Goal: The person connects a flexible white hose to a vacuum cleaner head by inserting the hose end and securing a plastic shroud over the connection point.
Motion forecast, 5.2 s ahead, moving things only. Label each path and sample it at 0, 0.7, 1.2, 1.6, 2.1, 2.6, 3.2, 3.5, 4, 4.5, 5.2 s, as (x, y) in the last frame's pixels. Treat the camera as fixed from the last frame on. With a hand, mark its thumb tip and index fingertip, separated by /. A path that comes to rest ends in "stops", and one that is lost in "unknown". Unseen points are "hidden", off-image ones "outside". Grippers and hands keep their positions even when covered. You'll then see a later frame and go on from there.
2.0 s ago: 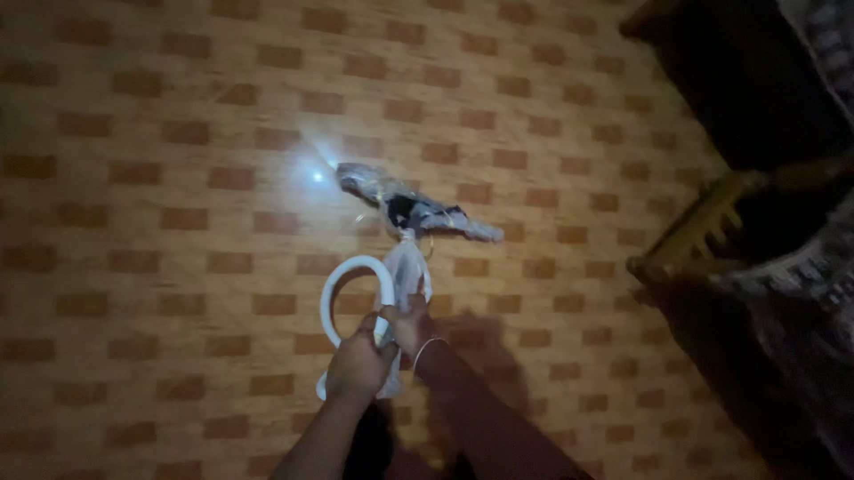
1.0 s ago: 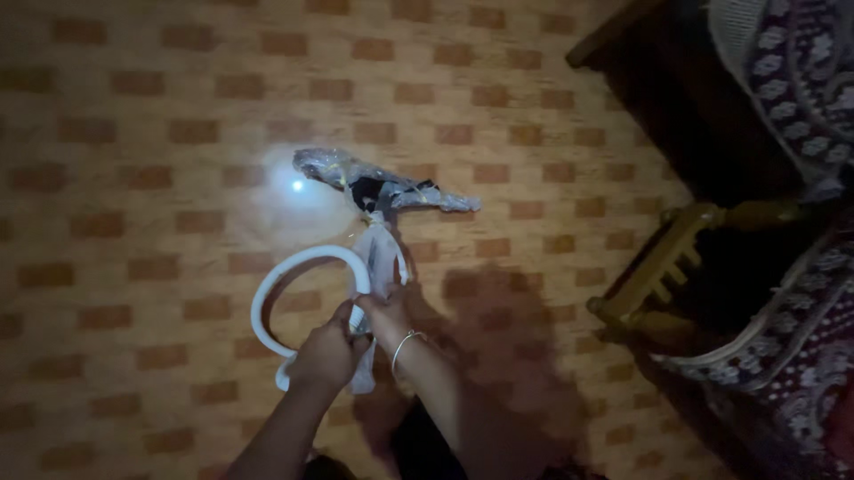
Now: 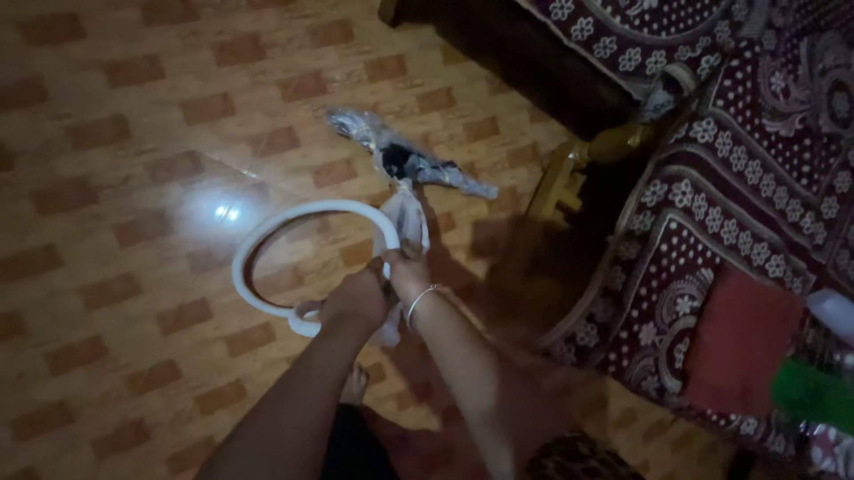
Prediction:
plastic-wrapped vacuum cleaner head: (403, 165) (426, 231) (353, 252) (343, 246) (337, 256) (356, 280) (427, 244) (365, 259) (242, 318) (283, 281) (354, 239)
flexible white hose: (267, 228) (221, 189) (333, 93) (328, 196) (340, 177) (283, 211) (259, 324) (251, 337) (301, 423) (246, 380) (279, 320)
left hand: (399, 293)/(382, 269) (390, 310)/(385, 304) (396, 366)/(392, 340) (398, 387)/(397, 348) (378, 373)/(368, 352) (406, 348)/(384, 331) (375, 362)/(358, 357) (359, 416)/(347, 409) (369, 403)/(378, 405) (365, 387)/(361, 390) (377, 388)/(376, 393)
right hand: (385, 252)/(384, 246) (403, 270)/(373, 277) (414, 314)/(383, 317) (403, 337)/(372, 339) (403, 333)/(363, 338) (412, 313)/(379, 316) (393, 344)/(432, 301) (361, 403)/(383, 361) (337, 375)/(318, 349) (376, 346)/(370, 314) (414, 318)/(423, 282)

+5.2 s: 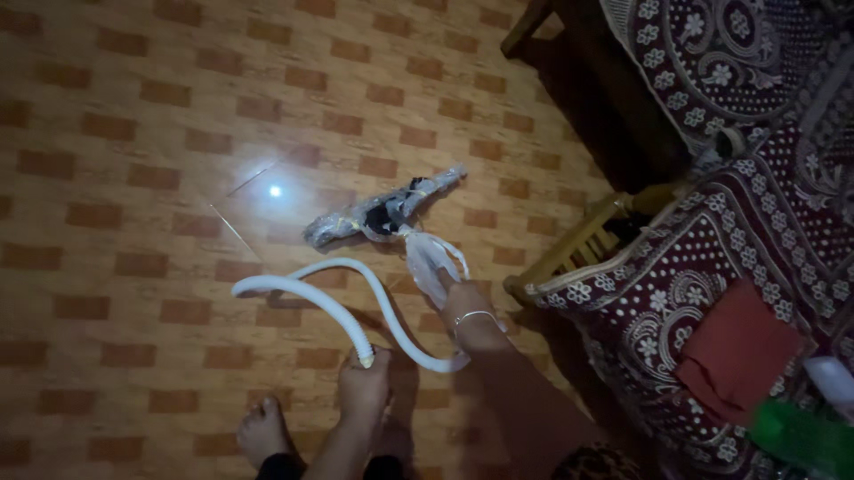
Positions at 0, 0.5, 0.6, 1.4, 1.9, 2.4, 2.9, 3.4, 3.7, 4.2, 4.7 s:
plastic-wrapped vacuum cleaner head: (387, 215) (411, 220) (406, 214) (300, 265) (396, 242) (486, 222) (469, 228) (475, 210) (506, 204) (442, 203) (274, 261)
flexible white hose: (307, 271) (308, 264) (296, 258) (211, 326) (302, 289) (396, 219) (375, 204) (367, 172) (391, 177) (328, 182) (143, 279)
left hand: (383, 352)/(382, 358) (366, 348)/(364, 360) (359, 347)/(357, 353) (281, 394)/(267, 409) (365, 373)/(360, 387) (399, 354)/(388, 368) (356, 333)/(342, 338) (322, 307)/(310, 307) (333, 311)/(318, 310) (267, 350)/(257, 348) (145, 431)/(142, 441)
right hand: (427, 296)/(439, 268) (440, 308)/(448, 277) (433, 307)/(438, 274) (352, 350)/(354, 320) (458, 330)/(450, 299) (526, 327)/(525, 294) (490, 343)/(492, 313) (485, 340)/(501, 307) (501, 321)/(524, 290) (418, 313)/(447, 285) (320, 394)/(338, 345)

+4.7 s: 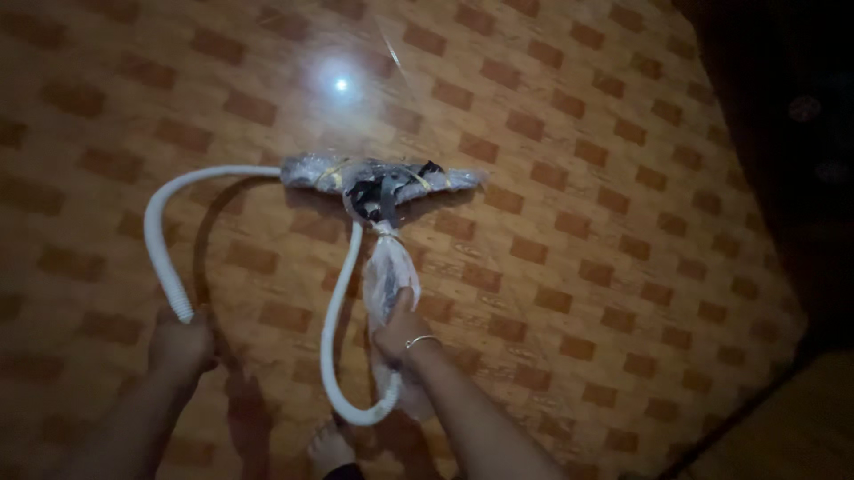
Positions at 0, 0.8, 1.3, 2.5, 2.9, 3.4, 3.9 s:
plastic-wrapped vacuum cleaner head: (380, 189) (444, 181) (466, 157) (138, 213) (85, 241) (211, 183) (326, 151)
flexible white hose: (260, 171) (330, 151) (351, 143) outside outside outside (99, 239)
left hand: (208, 310)/(198, 321) (256, 306)/(229, 292) (181, 317)/(157, 297) (219, 293)/(184, 292) (210, 293)/(185, 304) (284, 274)/(259, 267) (340, 286)/(327, 262)
right hand: (381, 330)/(407, 293) (448, 319)/(474, 290) (435, 277)/(467, 251) (271, 307)/(262, 260) (251, 311)/(236, 269) (304, 277)/(310, 239) (351, 255)/(371, 223)

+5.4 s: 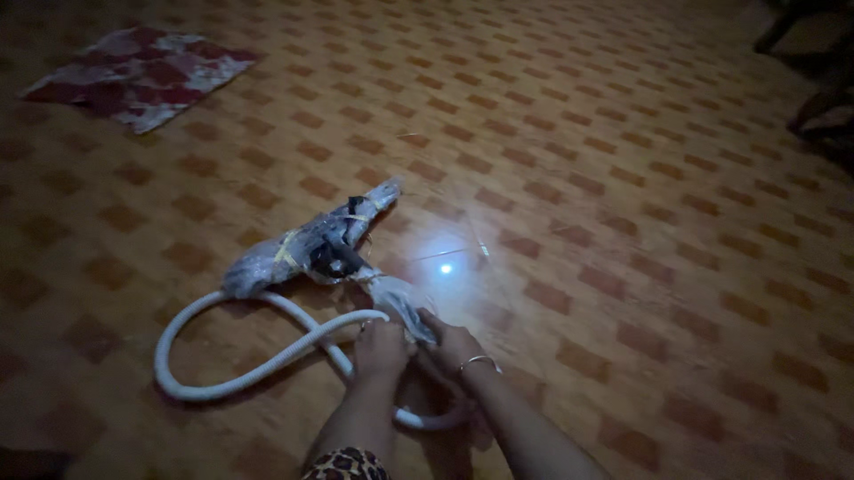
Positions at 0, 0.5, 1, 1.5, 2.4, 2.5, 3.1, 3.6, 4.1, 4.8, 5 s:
plastic-wrapped vacuum cleaner head: (328, 249) (416, 232) (503, 223) (556, 230) (446, 226) (430, 223) (322, 239) (326, 256) (404, 245) (597, 254) (654, 271)
flexible white hose: (187, 313) (284, 266) (373, 230) (409, 218) (310, 230) (291, 234) (175, 287) (188, 317) (270, 294) (380, 267) (381, 255)
left hand: (411, 347)/(398, 336) (470, 329)/(455, 311) (519, 320)/(515, 301) (545, 338)/(531, 305) (439, 330)/(418, 306) (427, 326)/(404, 306) (372, 312)/(346, 309) (401, 314)/(376, 317) (468, 326)/(442, 320) (575, 365)/(553, 342) (571, 372)/(551, 338)
right hand: (424, 343)/(420, 309) (482, 329)/(487, 299) (539, 326)/(548, 301) (561, 331)/(583, 312) (474, 337)/(489, 299) (460, 335)/(475, 296) (387, 348)/(393, 306) (416, 349)/(410, 312) (466, 345)/(475, 313) (581, 367)/(612, 345) (595, 371)/(644, 375)

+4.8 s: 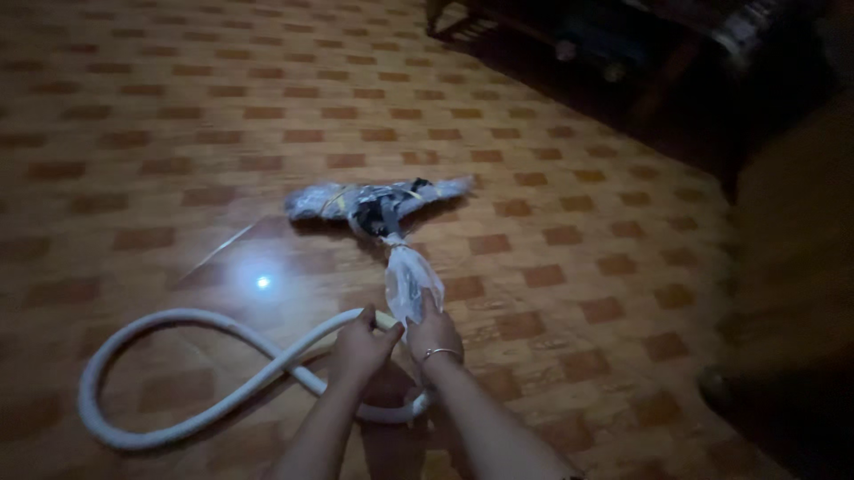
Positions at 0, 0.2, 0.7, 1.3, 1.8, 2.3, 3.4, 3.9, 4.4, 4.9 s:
plastic-wrapped vacuum cleaner head: (380, 208) (435, 204) (494, 237) (451, 193) (610, 245) (611, 284) (364, 216) (351, 210) (483, 237) (422, 229)
flexible white hose: (116, 341) (109, 325) (119, 288) (163, 302) (260, 269) (280, 187) outside (89, 303) (71, 328) (61, 316)
left hand: (401, 326)/(375, 312) (399, 334)/(372, 309) (404, 347)/(376, 317) (398, 344)/(375, 321) (434, 342)/(419, 318) (368, 362)/(352, 336) (171, 404)/(137, 393) (306, 369)/(283, 381) (274, 360)/(264, 367) (295, 366)/(290, 377)
right hand: (409, 321)/(426, 286) (423, 315)/(461, 297) (426, 324)/(463, 322) (451, 288)/(468, 276) (536, 279)/(540, 276) (456, 263)/(460, 255) (278, 314)/(285, 297) (371, 305)/(381, 275) (386, 317)/(413, 302) (333, 326)/(370, 309)

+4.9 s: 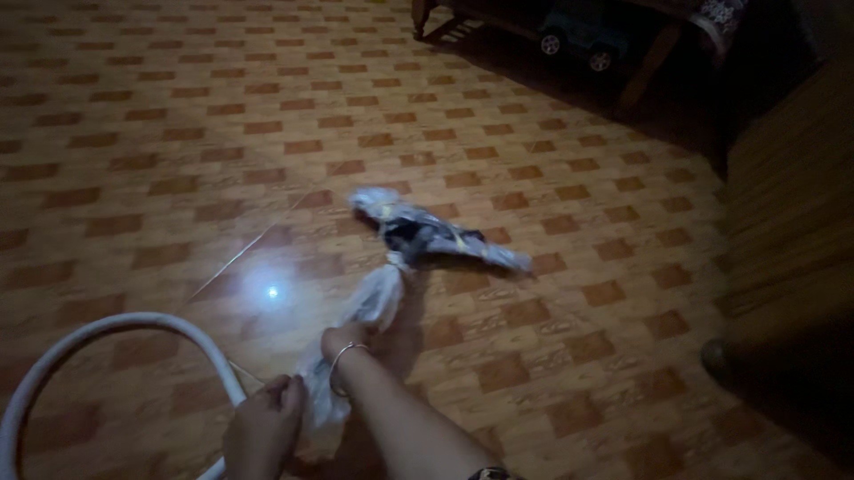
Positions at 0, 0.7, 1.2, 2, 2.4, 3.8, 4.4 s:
plastic-wrapped vacuum cleaner head: (420, 236) (141, 303) (67, 365) (242, 295) (366, 232) (347, 281) (261, 303)
flexible white hose: (67, 341) outside outside outside (55, 444) outside outside
left hand: (297, 380)/(294, 390) (206, 435)/(199, 442) (162, 456)/(161, 466) (232, 416)/(233, 426) (255, 409)/(252, 418) (215, 451)/(194, 432) outside
right hand: (336, 337)/(372, 318) (242, 424)/(263, 375) (273, 406)/(266, 360) (377, 356)/(395, 342) (423, 334)/(438, 336) (213, 412)/(215, 435) (240, 405)/(239, 387)

